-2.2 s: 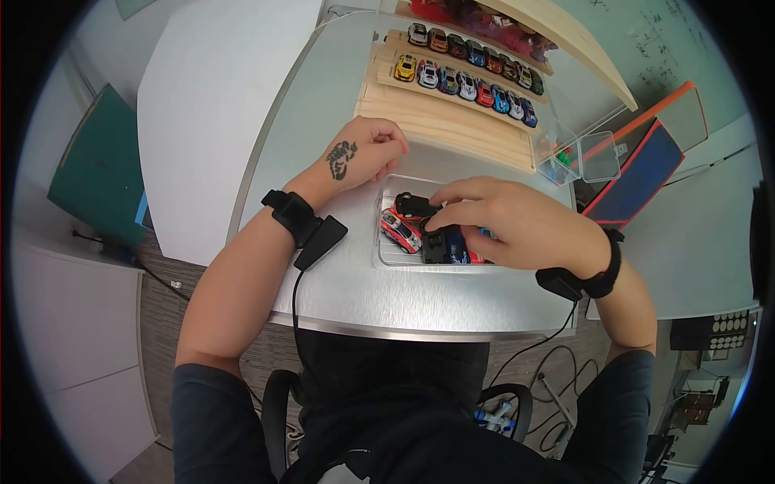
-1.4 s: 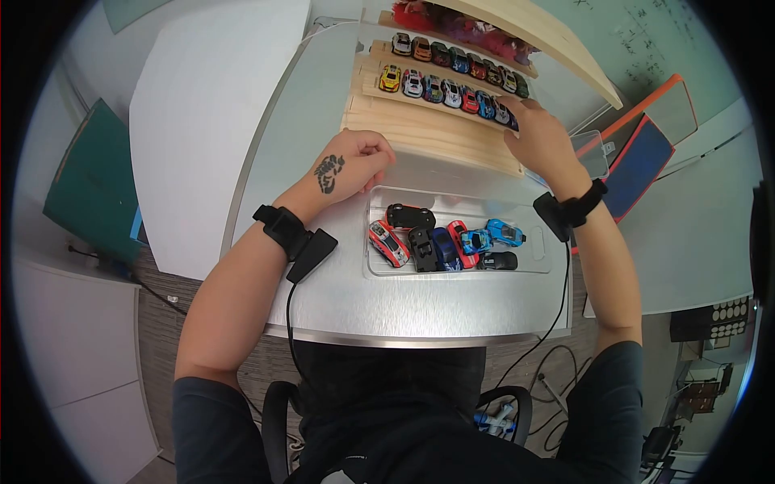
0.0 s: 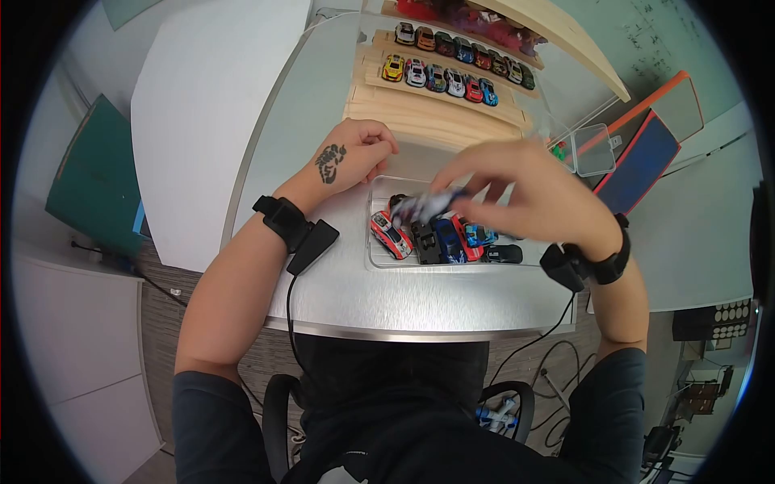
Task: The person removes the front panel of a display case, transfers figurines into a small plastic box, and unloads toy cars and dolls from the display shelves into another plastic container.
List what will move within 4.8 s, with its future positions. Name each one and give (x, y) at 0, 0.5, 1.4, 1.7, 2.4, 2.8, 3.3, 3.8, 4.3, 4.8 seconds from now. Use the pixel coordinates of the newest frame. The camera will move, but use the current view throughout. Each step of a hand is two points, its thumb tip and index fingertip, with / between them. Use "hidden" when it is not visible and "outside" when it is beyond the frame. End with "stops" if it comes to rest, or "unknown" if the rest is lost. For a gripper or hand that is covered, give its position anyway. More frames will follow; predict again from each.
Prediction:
silver and dark blue toy car pair: (430, 206) (410, 253) stops
red and light blue toy car pair: (481, 91) (481, 96) (497, 118) (488, 236) (445, 220) stops
green and white toy car pair: (446, 80) (446, 80) (446, 80) (446, 80) (444, 83) (449, 90) (525, 215) (490, 225) stops
yellow and white toy car pair: (404, 70) (404, 70) (404, 70) (404, 70) (404, 70) (404, 70) (404, 70) (404, 70) (394, 72) (482, 158)
right hand: (469, 195)/(449, 176) (492, 116)/(474, 83) (511, 131)/(493, 103) (495, 237)/(469, 215) (459, 102)/(437, 68) (458, 105)/(445, 79) (544, 222)/(525, 195) (500, 150)/(484, 123) (406, 88)/(388, 65) (501, 179)/(479, 143)

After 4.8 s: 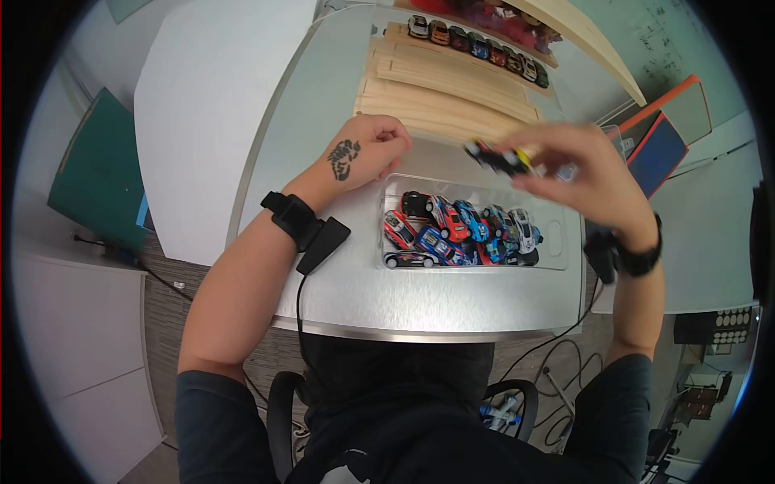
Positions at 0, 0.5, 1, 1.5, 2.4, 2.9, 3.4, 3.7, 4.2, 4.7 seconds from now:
yellow and white toy car pair: (500, 157) (528, 235) stops
green and red-white toy car pair: (535, 71) (535, 71) (534, 69) (531, 74) (404, 227) stops
red toy car: (496, 54) (496, 54) (496, 54) (496, 54) (496, 54) (498, 56) (504, 65) (506, 75) (496, 251) (496, 251)
right hand: (521, 180)/(500, 143) (563, 249)/(553, 231) (528, 111)/(524, 72) (538, 84)/(531, 58) (464, 178)/(445, 156) (503, 71)/(494, 39) (503, 74)/(499, 52) (515, 82)/(511, 67) (534, 167)/(511, 139) (520, 79)/(516, 55)

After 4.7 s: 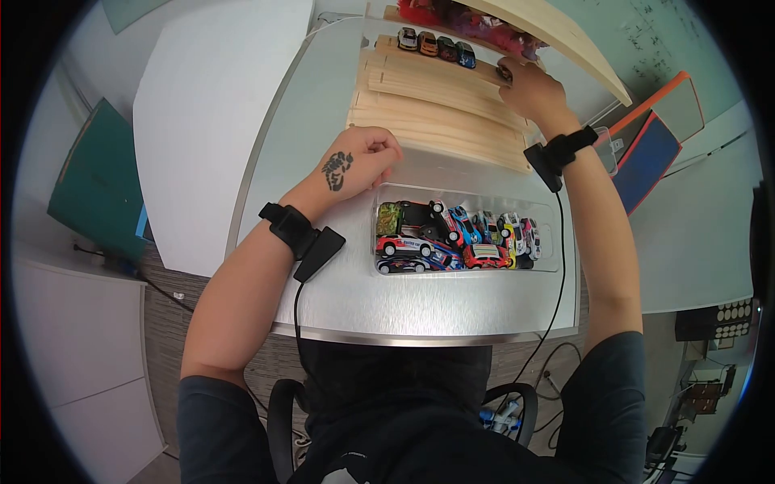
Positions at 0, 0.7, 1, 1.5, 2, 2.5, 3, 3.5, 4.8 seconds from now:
olive camouflage toy car: (505, 74) (414, 186) (418, 185) (405, 146) (404, 215) stops
dark green and blue toy car pair: (457, 52) (457, 52) (457, 52) (457, 52) (457, 52) (470, 50) (473, 61) (491, 234) (469, 225)
silver and orange toy car pair: (417, 41) (417, 41) (417, 41) (417, 41) (417, 41) (417, 41) (417, 41) (417, 41) (535, 194)
left hand: (393, 154)/(397, 162) (395, 159)/(401, 162) (411, 190)/(417, 167) (400, 156)/(404, 135) (409, 155)/(407, 144) (462, 73)/(491, 60) (476, 75)/(500, 75) (508, 243)/(538, 226) (541, 203)/(561, 186)
right hand: (508, 86)/(504, 63) (479, 168)/(464, 154) (521, 197)/(497, 178) (538, 202)/(508, 160) (537, 206)/(506, 161) (535, 203)/(509, 162) (535, 202)/(508, 161) (534, 202)/(506, 163) (534, 179)/(510, 161)

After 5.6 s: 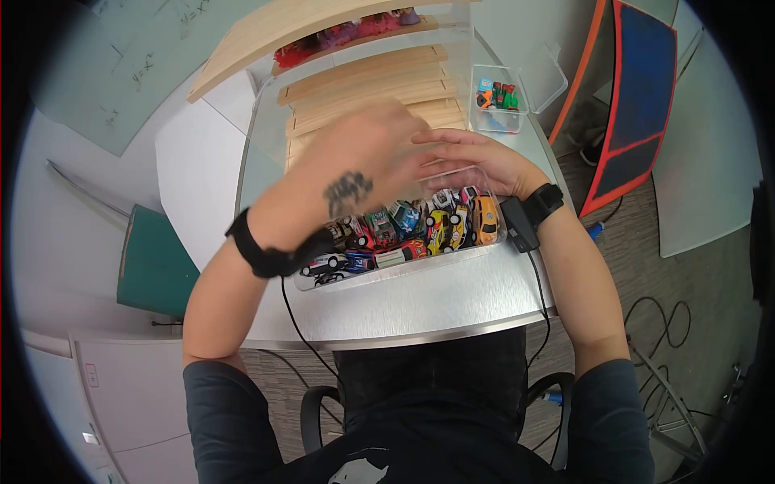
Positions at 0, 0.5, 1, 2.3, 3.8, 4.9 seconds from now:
pink and purple doll pair: (357, 29) (357, 29) hidden hidden (353, 48) (366, 172)
doll in red dress and hat: (292, 53) (292, 53) (292, 53) (292, 53) (292, 53) (320, 48)
left hand: (409, 152)/(419, 127) (415, 51)/(423, 17) (422, 30)/(419, 15) (513, 111)/(511, 110) (372, 79)/(383, 65) (342, 70)/(345, 56)

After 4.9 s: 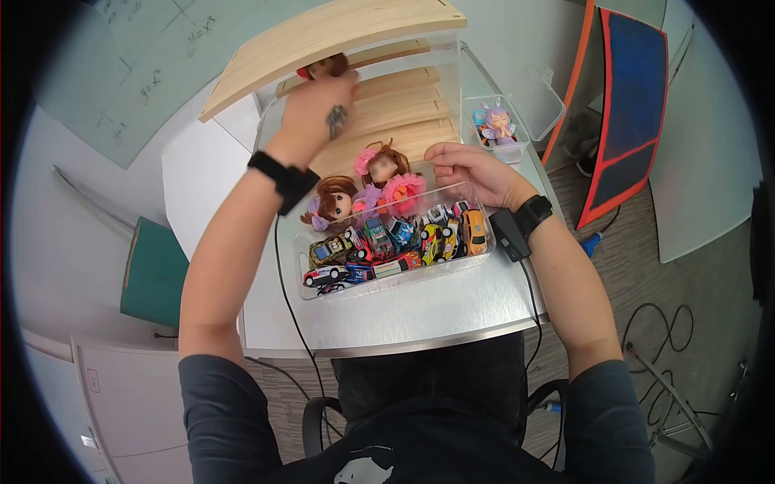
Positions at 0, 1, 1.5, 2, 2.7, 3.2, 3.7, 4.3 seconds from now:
doll in red dress and hat: (322, 73) (430, 173) stops
left hand: (343, 93)/(345, 80) (315, 220)/(313, 218) (295, 199)/(290, 225) (295, 193)/(287, 222) (304, 200)/(302, 223) (307, 200)/(309, 219) (298, 191)/(300, 210) (291, 191)/(296, 208)
right hand: (440, 157)/(426, 157) (433, 171)/(425, 163) (448, 171)/(429, 151) (447, 166)/(430, 149) (445, 156)/(432, 150) (444, 157)/(433, 154) (441, 162)/(431, 161) (440, 165)/(428, 162)

